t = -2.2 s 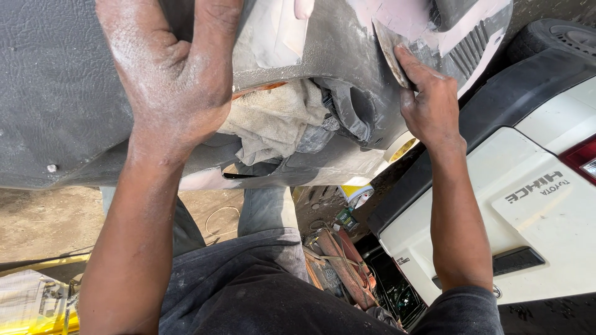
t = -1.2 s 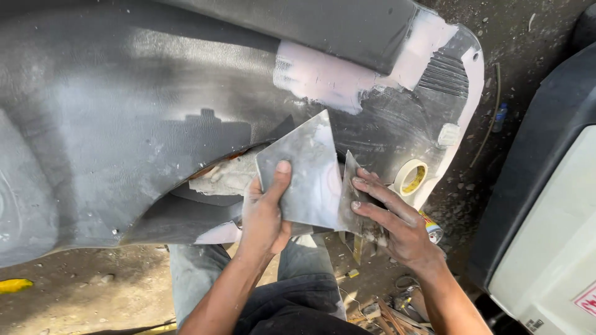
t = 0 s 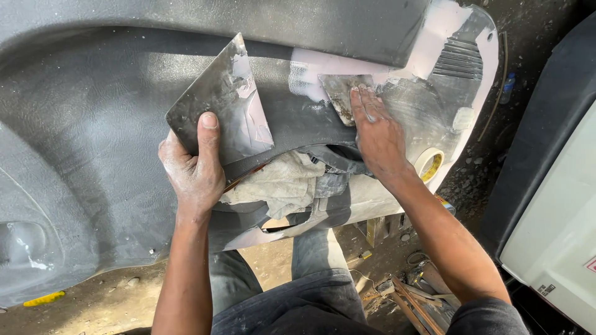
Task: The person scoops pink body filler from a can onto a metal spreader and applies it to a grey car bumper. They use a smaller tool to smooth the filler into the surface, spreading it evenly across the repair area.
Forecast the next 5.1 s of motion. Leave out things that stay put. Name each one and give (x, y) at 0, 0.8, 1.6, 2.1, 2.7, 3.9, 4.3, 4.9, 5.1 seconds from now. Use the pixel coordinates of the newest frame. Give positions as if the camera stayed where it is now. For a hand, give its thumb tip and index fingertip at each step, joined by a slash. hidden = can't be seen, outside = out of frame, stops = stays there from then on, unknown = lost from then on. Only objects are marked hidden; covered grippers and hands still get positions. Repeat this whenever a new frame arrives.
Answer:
large metal filler plate: (226, 107) (226, 103) (302, 195) (364, 244) (311, 212) (44, 96) (51, 94) (43, 86) (46, 87)
small metal spreader: (346, 95) (347, 101) (356, 216) (377, 210) (360, 211) (358, 39) (359, 50) (364, 53) (384, 46)
left hand: (209, 116)/(215, 117) (210, 113)/(219, 122) (286, 200)/(296, 193) (363, 241)/(354, 211) (290, 204)/(299, 198) (5, 112)/(49, 115) (5, 99)/(47, 99) (4, 90)/(53, 107) (9, 99)/(54, 109)
right hand: (369, 122)/(357, 89) (387, 112)/(359, 103) (382, 228)/(348, 224) (378, 231)/(371, 221) (367, 236)/(352, 230) (373, 66)/(361, 33) (378, 77)/(359, 37) (401, 70)/(359, 56) (400, 73)/(369, 45)

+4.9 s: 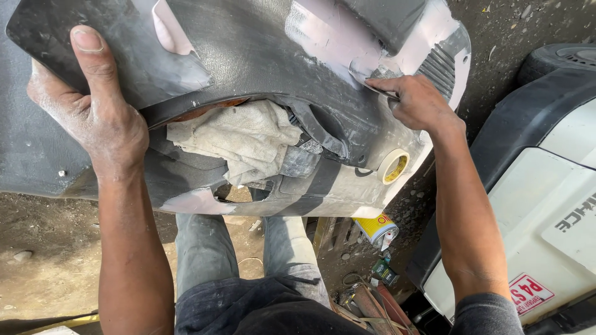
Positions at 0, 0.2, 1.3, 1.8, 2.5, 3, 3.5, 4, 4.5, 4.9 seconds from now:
large metal filler plate: (116, 48) (118, 49) (137, 52) (134, 45) (276, 179) (205, 165) (210, 162) (214, 170) (287, 189) (330, 212)
small metal spreader: (374, 82) (394, 81) (376, 81) (373, 91) (332, 187) (313, 90) (330, 99) (347, 103) (338, 206) (338, 208)
left hand: (89, 45)/(112, 68) (88, 54)/(113, 70) (99, 54)/(108, 33) (102, 60)/(90, 19) (253, 174)/(264, 162) (180, 176)/(191, 162) (186, 174)/(193, 156) (194, 180)/(206, 170) (271, 190)/(277, 178) (332, 220)/(329, 191)
right hand: (402, 103)/(370, 83) (402, 105)/(382, 77) (389, 115)/(375, 69) (392, 121)/(368, 80) (339, 216)/(318, 199) (332, 121)/(319, 79) (344, 115)/(326, 89) (366, 112)/(342, 96) (349, 231)/(334, 225) (337, 220)/(330, 211)

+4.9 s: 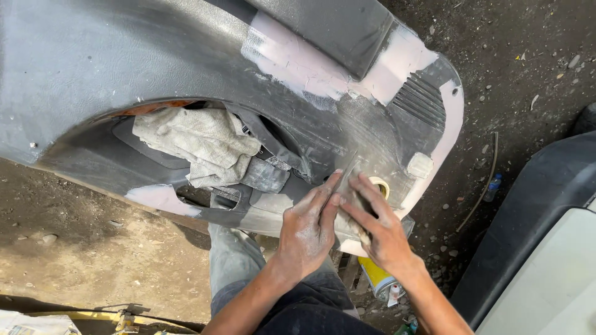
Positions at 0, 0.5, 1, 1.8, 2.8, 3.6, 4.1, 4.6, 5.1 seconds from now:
large metal filler plate: (337, 191) (317, 192) (319, 211) (233, 181) (233, 178) (231, 175) (236, 178) (233, 179) (231, 176)
small metal spreader: (352, 200) (364, 206) (362, 165) (259, 132) (265, 126) (262, 126) (269, 128) (265, 127) (264, 125)
left hand: (337, 197)/(339, 172) (298, 187)/(309, 180) (299, 199)/(310, 192) (210, 181)/(225, 187) (212, 176)/(226, 177) (209, 175)/(221, 173) (214, 177)/(228, 180) (213, 177)/(225, 177) (210, 175)/(223, 176)
right hand: (351, 214)/(342, 199) (357, 233)/(348, 211) (370, 178)/(362, 167) (371, 104)/(367, 62) (384, 115)/(364, 78) (373, 88)/(340, 56) (367, 90)/(335, 59) (388, 106)/(377, 69) (374, 95)/(348, 63)

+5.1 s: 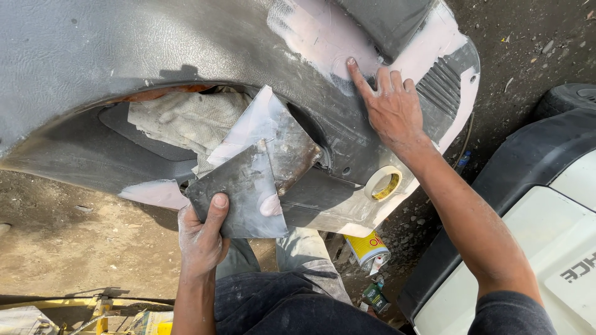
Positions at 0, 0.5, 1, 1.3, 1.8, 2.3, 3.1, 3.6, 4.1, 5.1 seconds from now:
large metal filler plate: (240, 195) (241, 196) (255, 211) (305, 233) (342, 269) (300, 216) (295, 211) (286, 139) (230, 29) (202, 8)
small metal spreader: (271, 137) (270, 138) (284, 152) (336, 169) (389, 226) (399, 221) (320, 245) (339, 151) outside outside
left hand: (218, 198)/(231, 195) (219, 199)/(231, 192) (233, 208)/(247, 210) (285, 222)/(295, 214) (329, 251)/(335, 251) (293, 221)/(294, 206) (287, 211)/(294, 207) (279, 124)/(279, 127) (209, 20)/(218, 32) outside/(188, 8)
right hand: (377, 94)/(351, 61) (381, 96)/(358, 59) (374, 149)/(378, 108) (336, 251)/(328, 220) (429, 216)/(377, 194) (437, 251)/(413, 210) (308, 279)/(316, 248) (330, 199)/(316, 173) outside outside

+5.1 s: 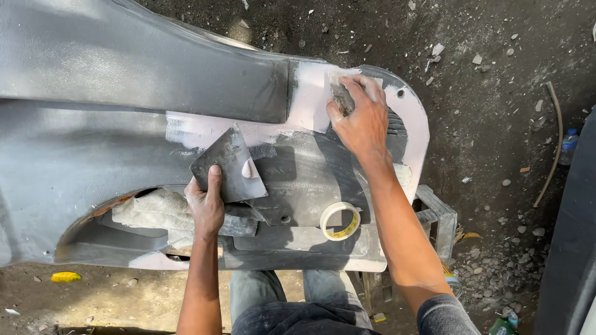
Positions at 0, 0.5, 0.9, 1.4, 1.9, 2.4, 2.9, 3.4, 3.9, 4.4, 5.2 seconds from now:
large metal filler plate: (230, 167) (229, 166) (229, 167) (226, 167) (226, 166) (228, 165) (232, 165) (333, 243) (397, 248) (473, 246) (387, 182)
small metal spreader: (349, 93) (349, 86) (350, 82) (350, 86) (352, 87) (352, 89) (344, 110) (376, 292) (478, 277) (515, 253) (506, 161)
left hand: (215, 168)/(222, 166) (214, 168)/(222, 166) (214, 168)/(221, 167) (211, 169)/(217, 166) (211, 166)/(218, 165) (213, 166)/(220, 165) (216, 167)/(223, 163) (321, 240)/(323, 247) (389, 241)/(381, 240) (473, 244)/(463, 242) (375, 204)/(375, 189)
right hand: (331, 105)/(343, 80) (327, 100)/(342, 74) (332, 101)/(346, 72) (333, 103)/(346, 75) (332, 103)/(348, 74) (331, 105)/(348, 78) (331, 129)/(341, 102) (368, 328)/(370, 307) (467, 305)/(460, 284) (520, 287)/(501, 275) (523, 194)/(495, 186)

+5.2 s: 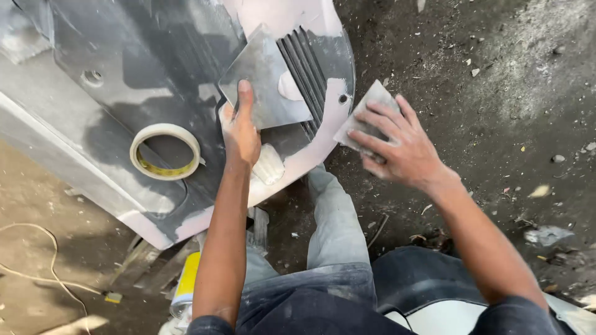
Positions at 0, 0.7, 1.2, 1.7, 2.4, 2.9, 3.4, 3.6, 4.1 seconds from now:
large metal filler plate: (265, 84) (262, 87) (270, 89) (274, 91) (273, 90) (308, 77) (288, 73) (268, 76) (342, 167)
small metal spreader: (370, 119) (363, 87) (366, 70) (370, 68) (366, 109) (371, 126) (358, 140) (370, 150) (396, 173)
left hand: (238, 89)/(247, 90) (244, 87)/(262, 89) (253, 87)/(275, 90) (255, 87)/(279, 96) (247, 86)/(252, 67) (285, 68)/(286, 62) (268, 61)/(272, 73) (241, 77)/(250, 78) (333, 168)/(332, 165)
right hand: (361, 161)/(349, 136) (371, 134)/(348, 113) (384, 118)/(354, 97) (389, 114)/(357, 96) (374, 149)/(351, 126) (371, 162)/(354, 137) (354, 169)/(343, 142) (361, 174)/(361, 146) (380, 203)/(380, 175)

